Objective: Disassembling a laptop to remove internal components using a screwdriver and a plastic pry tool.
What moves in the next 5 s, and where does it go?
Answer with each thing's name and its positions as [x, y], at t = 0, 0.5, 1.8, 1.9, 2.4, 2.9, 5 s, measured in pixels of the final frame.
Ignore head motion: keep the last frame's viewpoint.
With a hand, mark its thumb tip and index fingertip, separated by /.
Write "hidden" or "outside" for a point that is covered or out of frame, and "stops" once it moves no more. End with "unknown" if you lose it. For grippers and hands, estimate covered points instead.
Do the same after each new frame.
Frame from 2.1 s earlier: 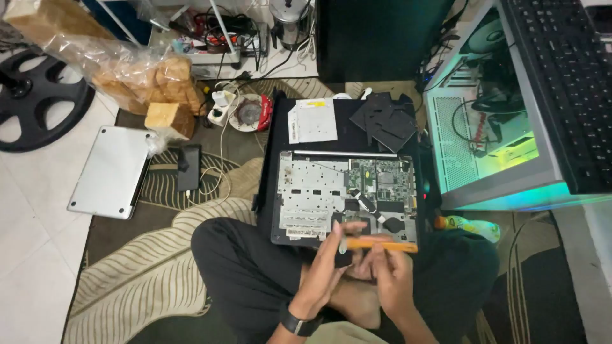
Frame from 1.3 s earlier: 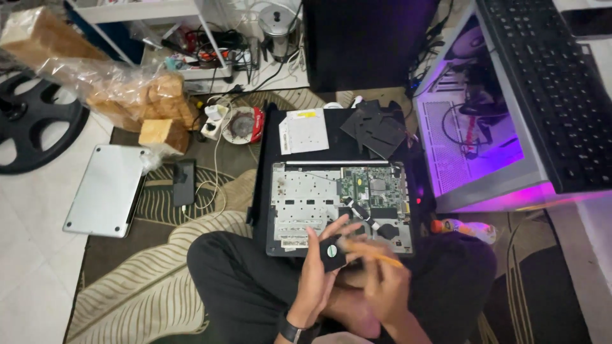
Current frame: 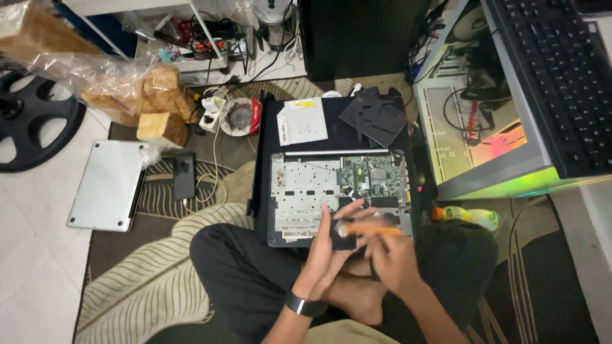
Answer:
orange-handled brush: [369, 230] [400, 224] [334, 200] [328, 197] [333, 227] stops
laptop cooling fan: [342, 233] [366, 136] [377, 123] stops
left hand: [326, 206]/[366, 200] [378, 139]/[373, 117] [328, 139]/[340, 133] [303, 166]/[316, 163] [316, 195]/[327, 194] [338, 171]/[350, 173] unknown
right hand: [373, 235]/[362, 235] [396, 229]/[389, 222] [329, 218]/[330, 208] [325, 209]/[325, 207] [312, 284]/[317, 278] [325, 280]/[331, 266] [325, 267]/[324, 257]

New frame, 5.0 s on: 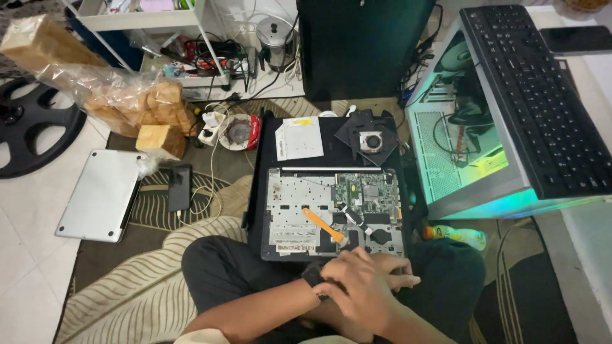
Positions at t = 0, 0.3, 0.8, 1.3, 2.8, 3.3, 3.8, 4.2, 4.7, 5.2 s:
black and white screwdriver: [355, 217] [355, 217] [355, 217] [355, 217] [355, 217] [355, 217] [355, 217] [355, 217] [409, 208] [407, 204]
right hand: [320, 281]/[320, 271] [318, 288]/[316, 264] [316, 327]/[329, 263] [325, 278]/[334, 259] [584, 259]/[570, 263] unknown

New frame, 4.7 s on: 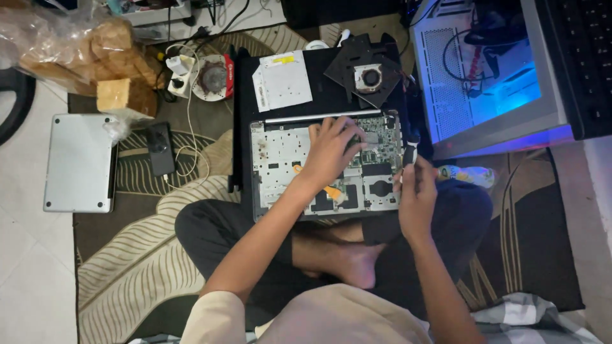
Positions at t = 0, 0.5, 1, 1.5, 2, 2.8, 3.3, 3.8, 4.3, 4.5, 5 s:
black and white screwdriver: [409, 157] [411, 157] [367, 170] [359, 167] [362, 160] [382, 164] [387, 161] [389, 162] [401, 154] [411, 131] [399, 131]
left hand: [364, 148]/[362, 143] [327, 115]/[329, 116] [300, 164]/[298, 164] [303, 164]/[299, 165] [303, 163]/[300, 164] [237, 158]/[237, 158] [159, 206]/[157, 204] [158, 212]/[157, 207] [308, 174]/[310, 154] [325, 172]/[323, 146] [328, 186]/[324, 158]
right hand: [412, 165]/[406, 157] [411, 166]/[405, 153] [366, 172]/[365, 164] [368, 177]/[365, 159] [371, 175]/[368, 159] [375, 172]/[371, 168] [376, 170]/[369, 164] [378, 169]/[367, 167] [384, 161]/[417, 132] [391, 134]/[439, 111] [381, 136]/[429, 114]

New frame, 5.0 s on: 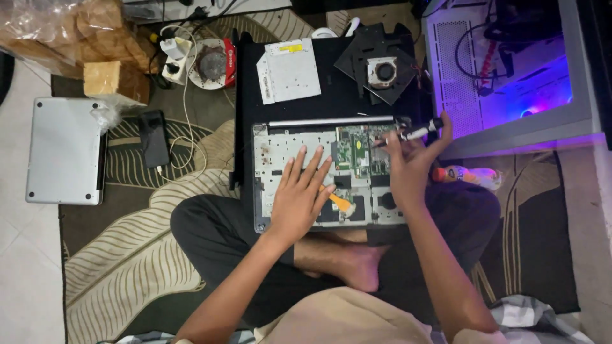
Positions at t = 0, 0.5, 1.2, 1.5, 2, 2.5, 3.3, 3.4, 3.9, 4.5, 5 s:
black and white screwdriver: [414, 132] [404, 128] [390, 132] [389, 137] [391, 136] [392, 133] [393, 131] [394, 132] [393, 133] stops
left hand: [336, 187]/[332, 158] [315, 172]/[316, 151] [310, 168]/[312, 146] stops
right hand: [393, 136]/[447, 115] [388, 129]/[435, 106] [376, 139]/[406, 117] [376, 145]/[399, 123] [372, 142]/[406, 118] [376, 141]/[409, 116] [371, 141]/[408, 114] [373, 140]/[411, 114] stops

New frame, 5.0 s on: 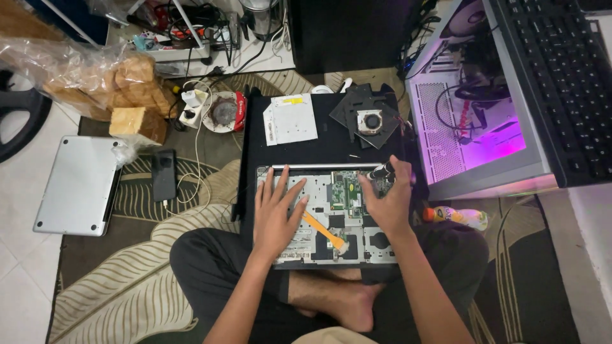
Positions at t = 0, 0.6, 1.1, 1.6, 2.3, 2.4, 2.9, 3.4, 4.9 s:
black and white screwdriver: [379, 174] [382, 173] [403, 163] [403, 163] [400, 164] [399, 164] [408, 161] [409, 197] [399, 205]
left hand: [308, 198]/[307, 182] [308, 199]/[306, 183] [305, 198]/[307, 182] [367, 191]/[365, 181] [296, 131]/[297, 118] [293, 132]/[295, 115] [304, 151]/[307, 142] [302, 204]/[301, 189] [301, 206]/[301, 191]
right hand: [366, 178]/[398, 156] [368, 179]/[395, 157] [389, 168]/[428, 148] [390, 165]/[426, 145] [386, 165]/[423, 144] [387, 166]/[423, 145] [397, 168]/[436, 150] [395, 202]/[434, 188] [387, 213]/[413, 199]

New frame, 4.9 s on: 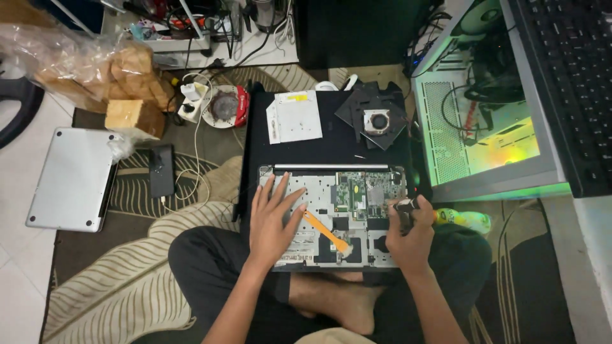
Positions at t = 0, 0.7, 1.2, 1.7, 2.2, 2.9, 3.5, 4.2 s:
black and white screwdriver: [405, 205] [393, 207] [400, 210] [402, 210] [404, 202] [407, 199] [438, 210] [424, 217]
left hand: [307, 205]/[306, 190] [306, 206]/[305, 192] [306, 205]/[304, 192] [306, 205]/[305, 192] [308, 203]/[306, 190] [309, 202]/[307, 190] [346, 223]/[350, 214] [349, 205]/[351, 204]
right hand: [392, 214]/[420, 201] [381, 206]/[403, 194] [391, 208]/[418, 194] [391, 214]/[422, 198] [392, 211]/[423, 192] [394, 211]/[429, 185] [415, 214]/[474, 202] [408, 219]/[459, 204]

